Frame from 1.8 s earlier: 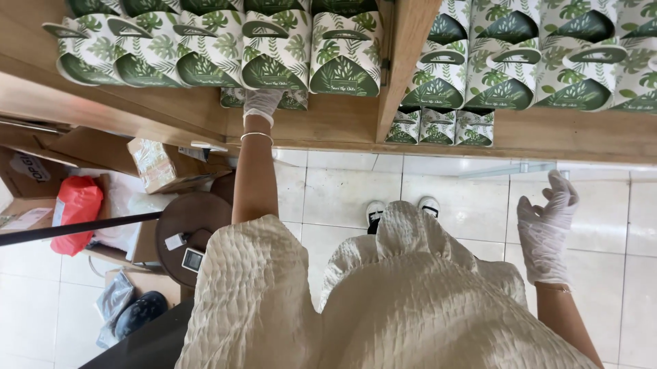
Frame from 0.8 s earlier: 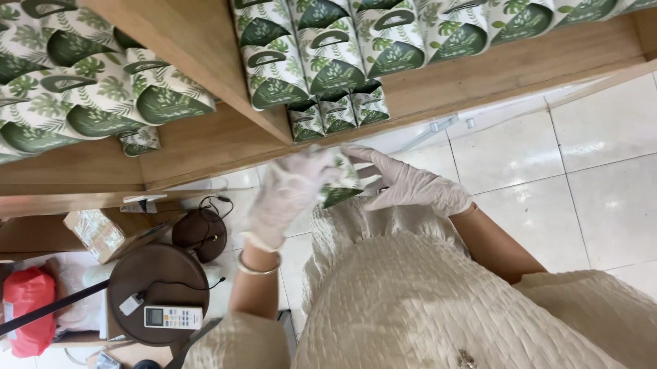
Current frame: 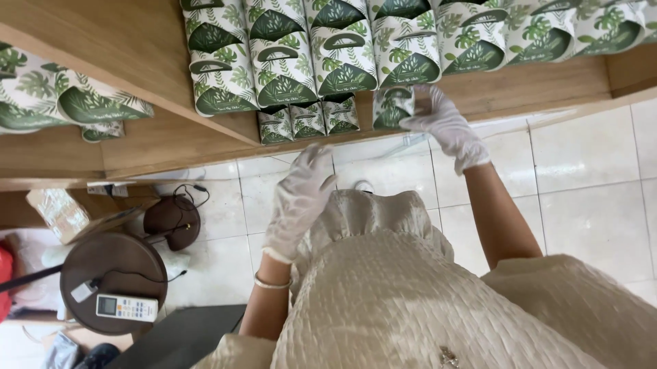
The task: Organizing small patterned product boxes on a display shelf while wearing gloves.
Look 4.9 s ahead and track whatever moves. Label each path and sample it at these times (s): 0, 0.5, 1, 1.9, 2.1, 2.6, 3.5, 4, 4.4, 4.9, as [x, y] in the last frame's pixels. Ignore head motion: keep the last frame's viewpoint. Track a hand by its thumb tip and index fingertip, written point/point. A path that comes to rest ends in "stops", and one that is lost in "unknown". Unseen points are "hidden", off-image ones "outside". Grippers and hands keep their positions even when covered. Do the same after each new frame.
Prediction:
small leaf-patterned gift box: [393, 108] hidden hidden hidden hidden hidden hidden hidden hidden [441, 73]
small leaf-patterned gift box: [103, 131] [103, 131] [103, 131] [174, 120] [186, 114] [299, 168] [444, 93] [414, 96] [413, 96] [445, 92]
left hand: [334, 175]/[326, 148] [300, 233]/[287, 218] [290, 230]/[281, 223] [181, 99]/[165, 90] [183, 105]/[176, 99] [276, 153]/[288, 143] [374, 138]/[369, 124] [321, 194]/[315, 187] [314, 195]/[307, 189] [261, 149]/[237, 127]
right hand: [403, 128]/[407, 97] [374, 102]/[380, 82] [372, 96]/[378, 87] [441, 161]/[439, 155] [426, 165]/[425, 157] [343, 200]/[354, 142] [440, 114]/[448, 78] [415, 111]/[420, 78] [415, 113]/[420, 77] [419, 131]/[416, 110]

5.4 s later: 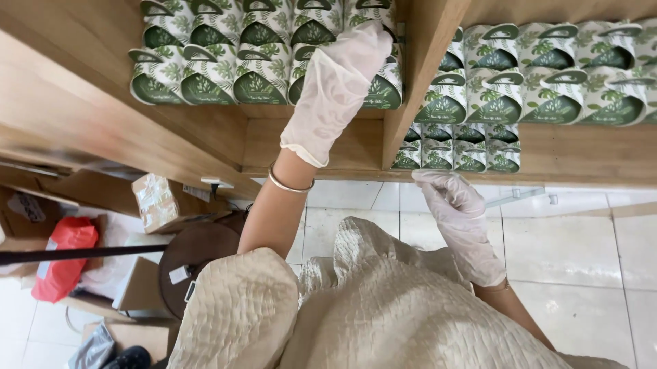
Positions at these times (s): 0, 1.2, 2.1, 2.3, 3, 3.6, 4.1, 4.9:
small leaf-patterned gift box: [378, 78] [542, 185] hidden hidden [563, 124] stops
small leaf-patterned gift box: [306, 78] [306, 78] [306, 78] [306, 78] [306, 78] [306, 72] [420, 112] [569, 178]
left hand: [362, 55]/[374, 49] [542, 184]/[554, 164] [367, 229]/[365, 215] [368, 228]/[368, 215] [320, 150]/[312, 132] [302, 51]/[297, 32] [403, 112]/[390, 103] [483, 202]/[486, 186]
right hand: [424, 188]/[422, 182] [521, 210]/[533, 160] [487, 133]/[494, 117] [492, 124]/[500, 111] [503, 183]/[519, 164] [413, 191]/[412, 181] [420, 202]/[424, 161] [555, 202]/[579, 162]

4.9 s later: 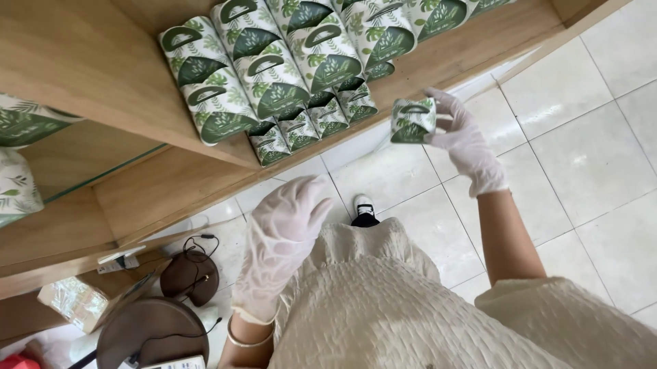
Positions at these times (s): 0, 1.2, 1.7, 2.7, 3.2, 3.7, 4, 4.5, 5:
small leaf-patterned gift box: [413, 121] [366, 115] [410, 79] stops
small leaf-patterned gift box: outside outside outside [30, 204] [403, 197] [469, 112] [421, 65] hidden hidden
left hand: [331, 199]/[323, 184] [260, 257]/[252, 244] [70, 276]/[29, 270] outside [386, 178]/[386, 161] [362, 187]/[359, 164] [310, 227]/[304, 206] [293, 243]/[283, 230] [286, 234]/[282, 219]
right hand: [420, 142]/[425, 93] [376, 123]/[378, 96] [363, 146]/[356, 137] [307, 217]/[293, 202] [402, 241]/[398, 142] [464, 148]/[471, 86] [419, 85]/[435, 47] [376, 84]/[381, 50] [390, 85]/[400, 59]

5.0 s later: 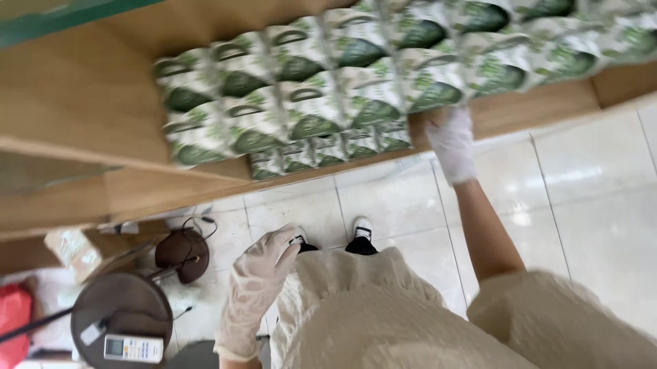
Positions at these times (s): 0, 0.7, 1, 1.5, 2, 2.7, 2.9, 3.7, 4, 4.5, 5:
small leaf-patterned gift box: [197, 58] [197, 58] [240, 54] [213, 43] [353, 253] [471, 194] [465, 155] [411, 126] [479, 125] stops
left hand: [293, 248]/[293, 233] [159, 109]/[127, 83] [226, 20]/[221, 8] [171, 42]/[179, 38] [339, 235]/[341, 221] [459, 191]/[457, 178] [427, 174]/[425, 160] [328, 203]/[324, 189] [334, 202]/[329, 186] [283, 243]/[277, 216] [31, 110]/[8, 94]
right hand: [428, 123]/[445, 100] [262, 217]/[227, 199] [247, 191]/[214, 157] [277, 180]/[258, 138] [371, 287]/[369, 191] [463, 216]/[467, 166] [467, 177]/[471, 138] [420, 133]/[426, 106] [430, 137]/[446, 108] [333, 199]/[320, 194] [208, 198]/[182, 188]

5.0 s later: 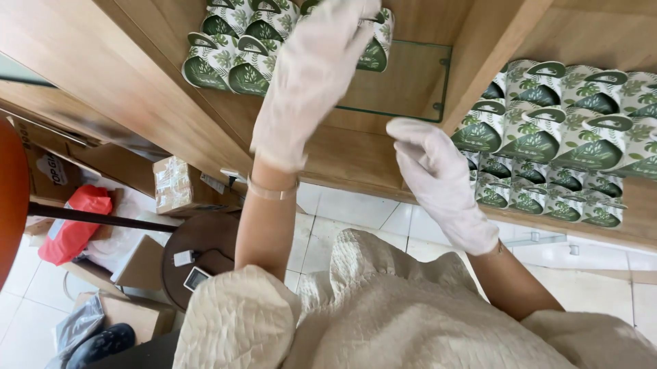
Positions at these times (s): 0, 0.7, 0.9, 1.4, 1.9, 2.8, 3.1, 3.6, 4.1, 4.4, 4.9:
small leaf-patterned gift box: [372, 41] [407, 28] [441, 49] [555, 243] [626, 270] hidden hidden hidden hidden hidden hidden
small leaf-patterned gift box: [253, 68] [253, 68] [253, 68] [253, 68] [253, 68] [253, 68] [253, 68] [253, 68] [253, 68] [253, 68] [303, 108]
left hand: [374, 34]/[372, 18] [380, 4]/outside [431, 21]/[424, 12] [558, 222]/[553, 210] [604, 255]/[634, 224] [473, 241]/[476, 222] [468, 240]/[468, 221] [474, 235]/[474, 215] [356, 181]/[354, 158] [264, 101]/[265, 84] [296, 83]/[292, 75]
right hand: [403, 156]/[395, 138] [410, 121]/[437, 69] [420, 140]/[469, 74] [520, 277]/[530, 205] [601, 300]/[616, 252] [569, 179]/[581, 161] [552, 174]/[560, 160] [579, 213]/[598, 202] [409, 220]/[402, 215] [360, 219]/[352, 215] [354, 212]/[344, 207]

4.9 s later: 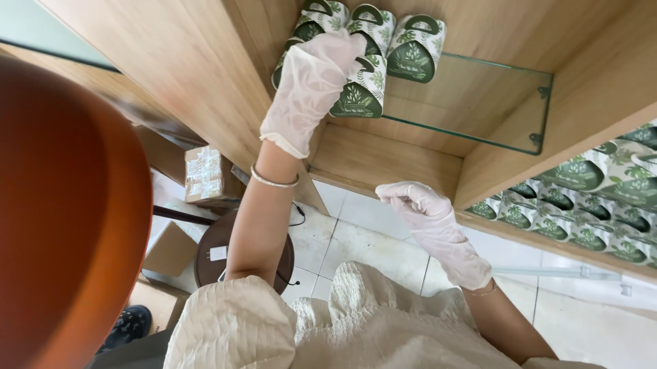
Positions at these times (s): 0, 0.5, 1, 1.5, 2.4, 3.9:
small leaf-patterned gift box: [358, 87] [471, 186] [607, 304] [654, 303] [604, 262] hidden
small leaf-patterned gift box: [284, 64] [284, 64] hidden hidden hidden [309, 97]
left hand: [356, 60]/[354, 51] [489, 156]/[480, 146] [623, 285]/[638, 282] [640, 309]/[655, 300] [498, 291]/[501, 274] [297, 64]/[306, 47]
right hand: [394, 202]/[385, 196] [482, 236]/[501, 159] [585, 321]/[602, 268] [630, 317]/outside [597, 266]/[622, 250] [364, 222]/[349, 191]

